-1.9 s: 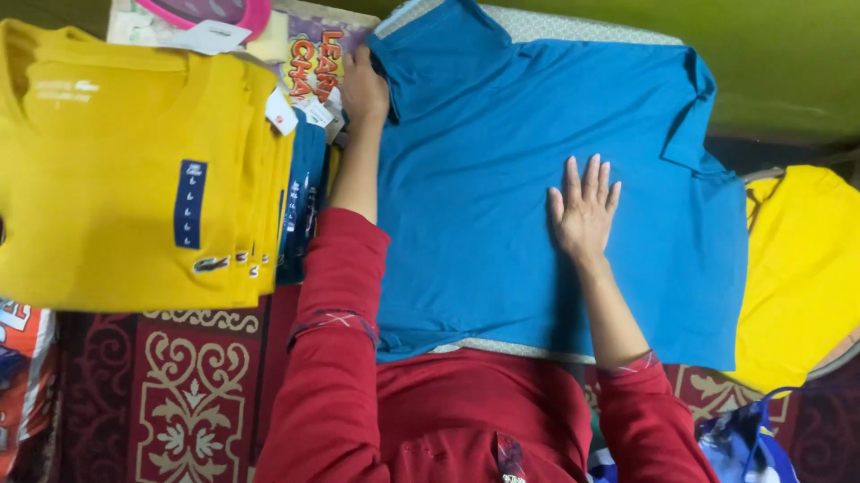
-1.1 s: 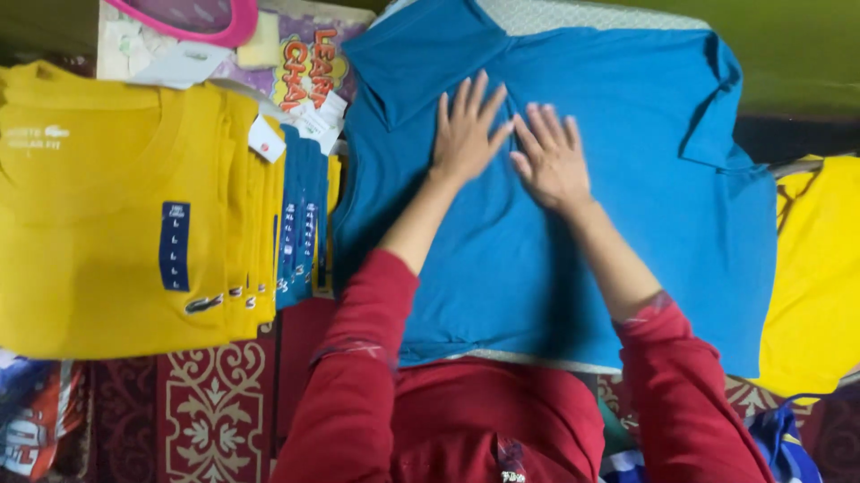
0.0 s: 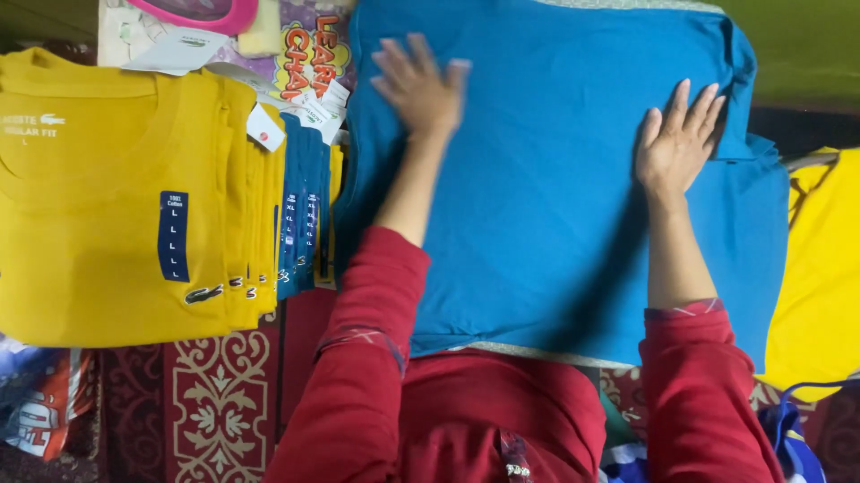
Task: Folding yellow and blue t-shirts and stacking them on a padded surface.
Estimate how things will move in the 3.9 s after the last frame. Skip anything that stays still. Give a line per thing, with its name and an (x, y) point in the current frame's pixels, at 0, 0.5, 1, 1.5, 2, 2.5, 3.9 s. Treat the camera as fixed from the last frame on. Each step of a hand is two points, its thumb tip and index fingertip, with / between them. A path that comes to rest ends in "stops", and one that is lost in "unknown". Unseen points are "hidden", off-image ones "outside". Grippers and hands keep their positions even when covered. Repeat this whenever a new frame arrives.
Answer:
blue t-shirt: (554, 181) (545, 176) (555, 203) (551, 231) (565, 251) (537, 239) (568, 168)
left hand: (461, 60)/(411, 32) (472, 53)/(443, 12) (514, 220)/(519, 184) (442, 297)/(433, 262) (410, 355)/(412, 329) (375, 342)/(370, 329) (328, 192)/(325, 196)
right hand: (652, 110)/(688, 80) (649, 104)/(682, 74) (520, 193)/(529, 160) (612, 266)/(643, 241) (452, 316)/(453, 283) (647, 325)/(670, 297) (796, 247)/(790, 260)

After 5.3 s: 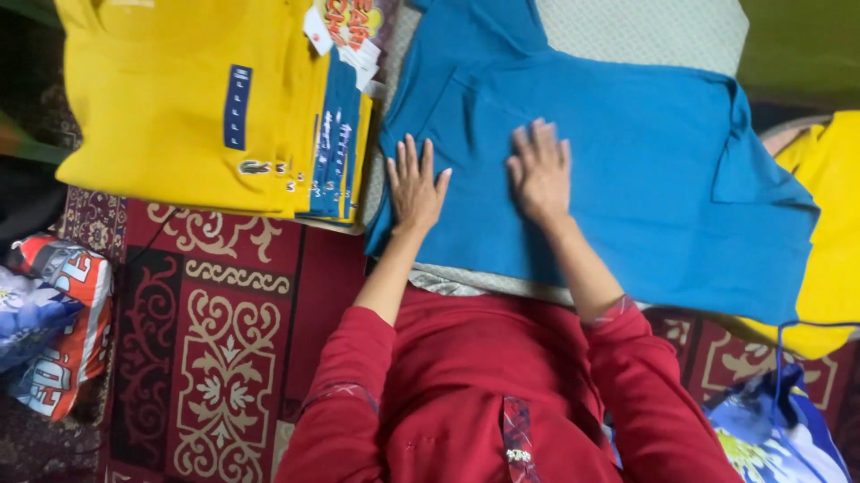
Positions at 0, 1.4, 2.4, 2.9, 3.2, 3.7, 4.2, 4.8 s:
blue t-shirt: (585, 174) (573, 177) (592, 172) (595, 178) (604, 171) (606, 202) (601, 210) (600, 209)
left hand: (448, 170)/(428, 141) (466, 171)/(448, 140) (590, 232)/(596, 192) (609, 100)/(609, 72) (595, 71)/(589, 46) (572, 158)/(576, 155) (594, 251)/(582, 243) (382, 115)/(427, 138)
right hand: (510, 161)/(516, 131) (460, 200)/(462, 170) (659, 183)/(692, 161) (731, 161)/(735, 149) (842, 128)/(859, 108) outside/(854, 183) (715, 185)/(719, 167) (479, 183)/(481, 162)

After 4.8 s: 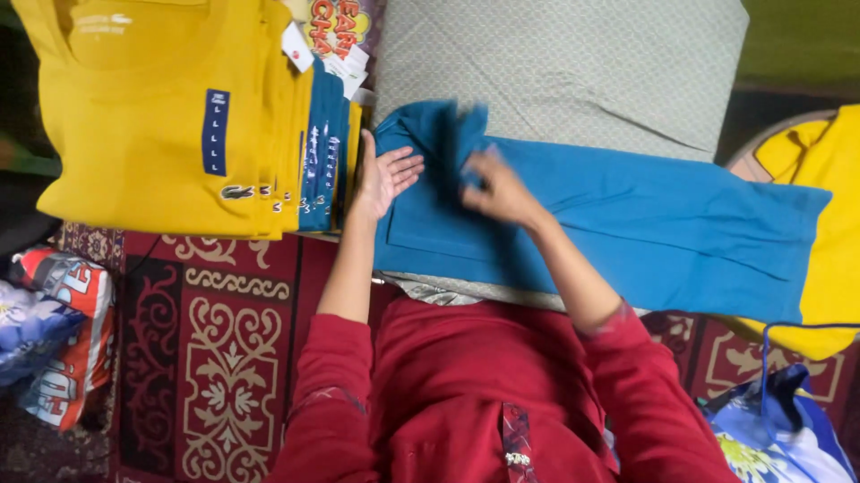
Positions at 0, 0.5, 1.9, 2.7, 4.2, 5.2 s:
blue t-shirt: (585, 221) (579, 227) (581, 225) (586, 218) (563, 216) (563, 218)
left hand: (361, 128)/(410, 148) (395, 113)/(384, 139) (402, 165)/(402, 175) (455, 142)/(429, 113) (636, 228)/(641, 191) (651, 212)/(664, 173)
right hand: (462, 195)/(463, 173) (567, 200)/(584, 167) (512, 164)/(522, 173) (510, 177)/(522, 139) (749, 209)/(778, 194) (732, 195)/(766, 179)

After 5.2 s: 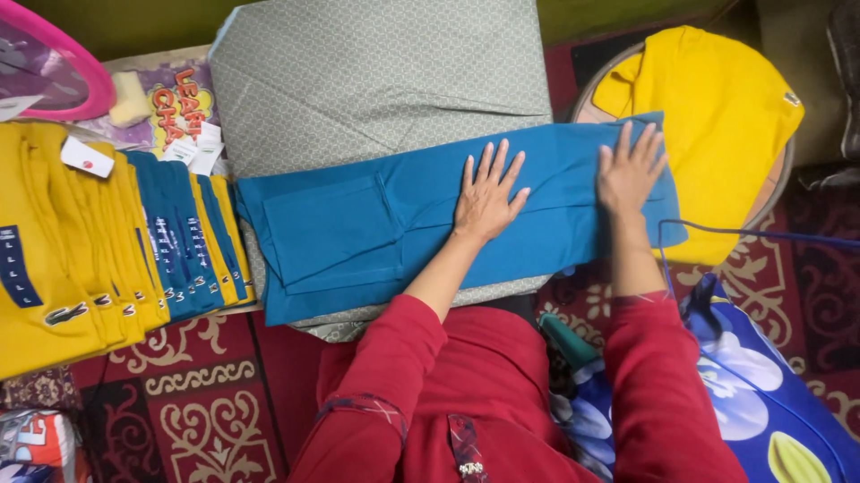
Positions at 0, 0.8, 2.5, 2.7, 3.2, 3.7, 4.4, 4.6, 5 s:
blue t-shirt: (457, 221) (464, 216) (424, 225) (422, 225) (424, 227) (426, 223) (395, 229) (384, 229) (386, 229)
left hand: (526, 191)/(522, 152) (466, 162)/(440, 129) (581, 300)/(575, 283) (592, 320)/(578, 309) (563, 187)/(557, 147) (558, 278)/(574, 224) (446, 175)/(453, 182) (445, 184)/(438, 187) (446, 167)/(427, 144)
right hand: (601, 147)/(626, 123) (580, 149)/(594, 120) (601, 172)/(593, 174) (589, 181)/(592, 184) (590, 188)/(600, 189) (587, 217)/(597, 226) (550, 202)/(541, 193) (515, 187)/(514, 168) (459, 208)/(471, 177)

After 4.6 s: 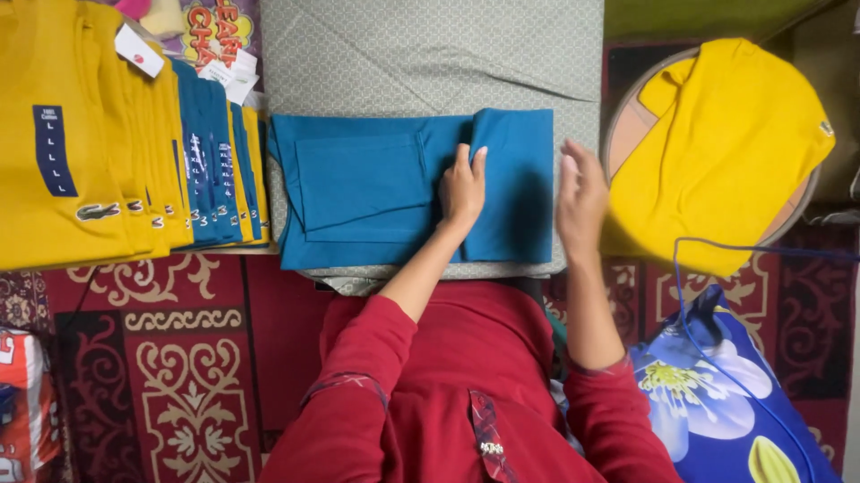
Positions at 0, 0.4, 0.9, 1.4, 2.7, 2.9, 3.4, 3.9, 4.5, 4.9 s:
blue t-shirt: (414, 190) (415, 190) (417, 194) (416, 191) (421, 187) (430, 186) (464, 180) (469, 179) stops
left hand: (484, 152)/(474, 155) (485, 136)/(468, 110) (548, 158)/(553, 132) (485, 125)/(471, 118) (550, 138)/(545, 113) (567, 125)/(575, 103) (559, 166)/(566, 131) (584, 139)/(595, 102) (540, 240)/(539, 200) (485, 164)/(476, 133)
right hand: (564, 160)/(566, 141) (495, 178)/(512, 149) (514, 189)/(533, 162) (458, 213)/(469, 173) (541, 199)/(559, 195) (547, 198)/(565, 203) (556, 168)/(588, 146) (504, 197)/(559, 165) (541, 194)/(549, 165) (554, 164)/(567, 137)

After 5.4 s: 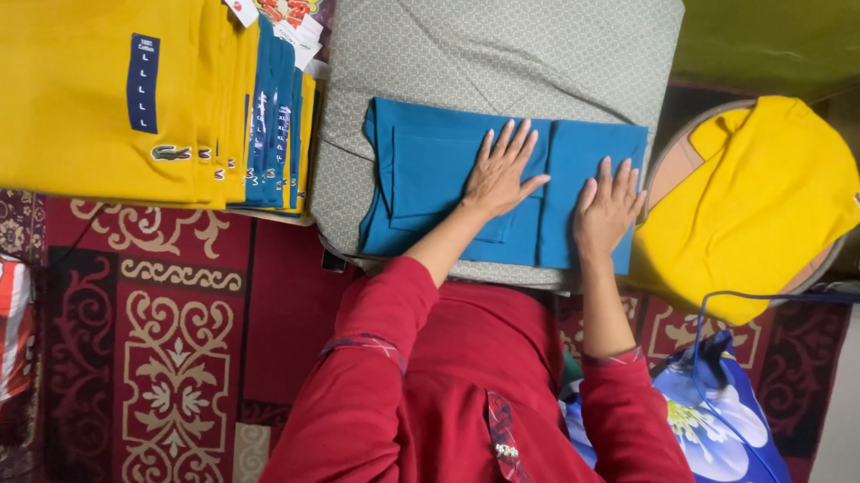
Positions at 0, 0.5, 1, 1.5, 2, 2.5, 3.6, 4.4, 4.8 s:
blue t-shirt: (504, 185) (503, 186) (461, 184) (457, 176) (445, 170) (460, 176) (456, 186) stops
left hand: (550, 181)/(537, 132) (561, 237)/(580, 181) (452, 164)/(483, 164) (443, 151)/(438, 155) (390, 155)/(390, 160) (413, 148)/(407, 153) (457, 137)/(444, 106) (462, 212)/(443, 172) (421, 215)/(397, 182)
right hand: (590, 181)/(606, 158) (603, 209)/(646, 197) (533, 210)/(537, 185) (549, 187)/(546, 176) (497, 156)/(511, 169) (479, 153)/(502, 123) (476, 145)/(495, 115) (481, 170)/(492, 142) (468, 210)/(484, 176)

